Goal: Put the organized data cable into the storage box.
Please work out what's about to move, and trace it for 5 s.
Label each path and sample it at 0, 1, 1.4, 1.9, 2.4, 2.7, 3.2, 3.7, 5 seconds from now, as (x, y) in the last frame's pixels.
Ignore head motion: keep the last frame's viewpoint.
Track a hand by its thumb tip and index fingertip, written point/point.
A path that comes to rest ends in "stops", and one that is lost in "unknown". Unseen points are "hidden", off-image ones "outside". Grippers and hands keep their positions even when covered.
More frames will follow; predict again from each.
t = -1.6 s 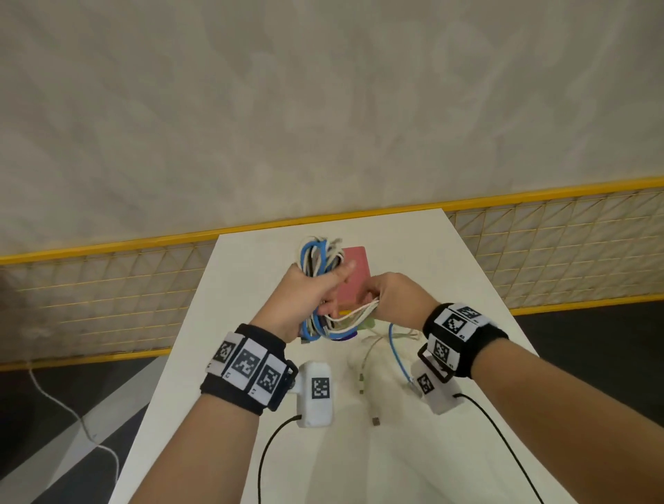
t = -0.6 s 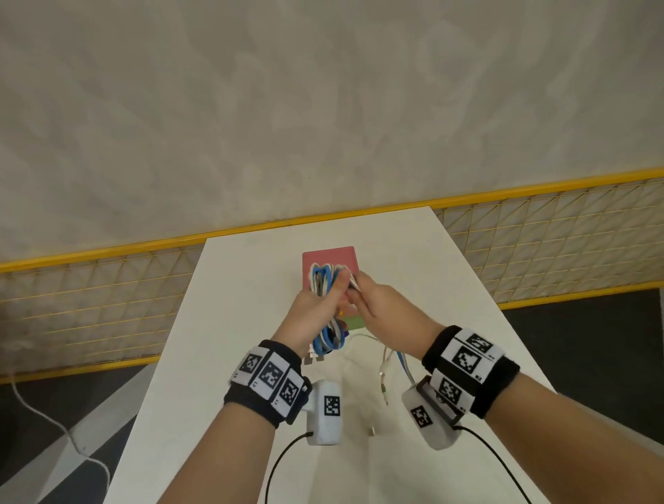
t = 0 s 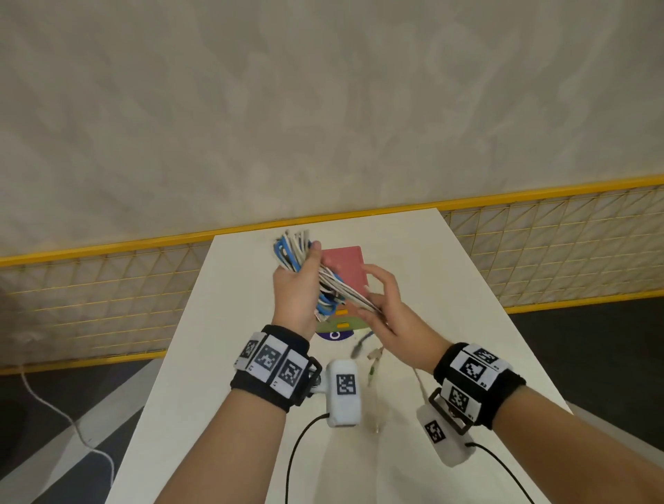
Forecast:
bundle of blue and white data cables: (309, 272) (340, 316) (342, 313) (337, 299) (328, 290) (303, 278) (312, 276) (327, 298) (330, 312)
left hand: (324, 243)/(331, 260) (372, 304)/(360, 312) (370, 312)/(354, 319) (367, 282)/(349, 276) (354, 271)/(346, 273) (324, 259)/(314, 259) (332, 260)/(325, 258) (350, 284)/(338, 280) (347, 314)/(340, 296)
right hand: (358, 307)/(356, 267) (374, 293)/(367, 281) (365, 302)/(366, 290) (370, 288)/(376, 299) (346, 322)/(338, 295) (365, 321)/(357, 296) (354, 323)/(340, 330) (357, 313)/(360, 270) (360, 311)/(337, 301)

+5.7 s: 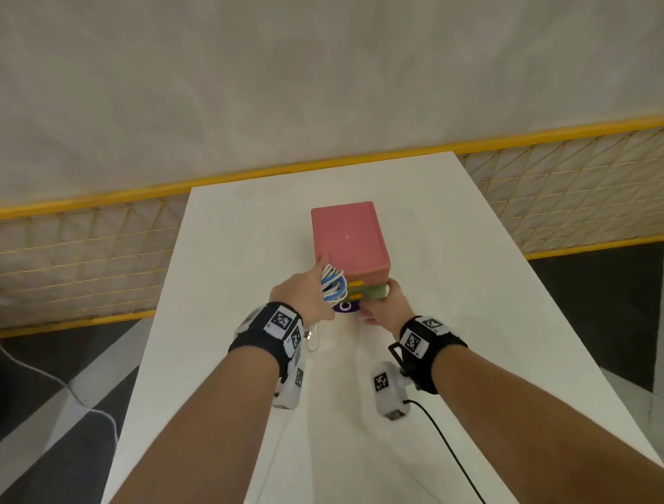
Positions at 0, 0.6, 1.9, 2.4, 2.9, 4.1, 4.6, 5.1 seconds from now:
bundle of blue and white data cables: (331, 287) (319, 291) (367, 300) (359, 301) (360, 305) (356, 310) (355, 312) (358, 303)
green storage box drawer: (363, 293) (362, 321) (357, 319) (357, 319) (357, 319) (357, 319) (357, 319) (357, 310)
left hand: (330, 312)/(327, 250) (328, 315)/(319, 266) (366, 323)/(349, 300) (374, 327)/(344, 294) (370, 330)/(344, 297) (365, 338)/(366, 334) (355, 316)/(353, 321) (344, 342)/(347, 308)
right hand: (362, 297)/(376, 284) (376, 338)/(393, 325) (378, 335)/(369, 291) (375, 334)/(363, 291) (386, 334)/(367, 297) (376, 344)/(366, 311) (383, 341)/(369, 319) (382, 314)/(362, 292)

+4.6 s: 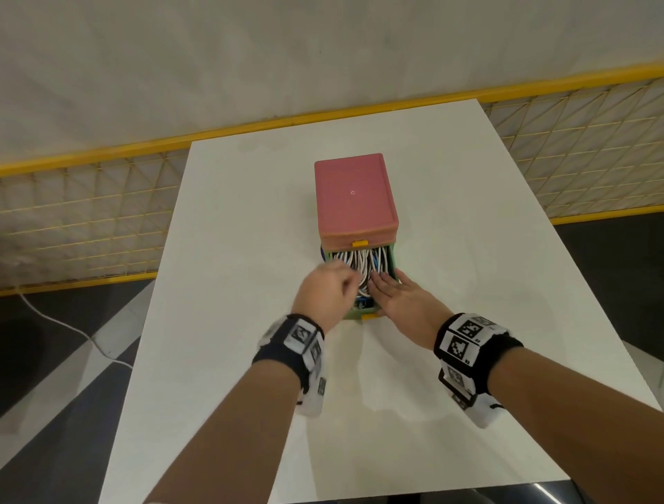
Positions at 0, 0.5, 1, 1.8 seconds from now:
bundle of blue and white data cables: (360, 270) (363, 261) (356, 257) hidden
green storage box drawer: (361, 281) (363, 269) (359, 267) (361, 254)
left hand: (359, 273)/(357, 279) (348, 301)/(351, 266) (327, 266)/(340, 254) (318, 251)/(337, 210)
right hand: (388, 301)/(374, 278) (388, 273)/(368, 250) (387, 285)/(377, 282) (353, 257)/(407, 211)

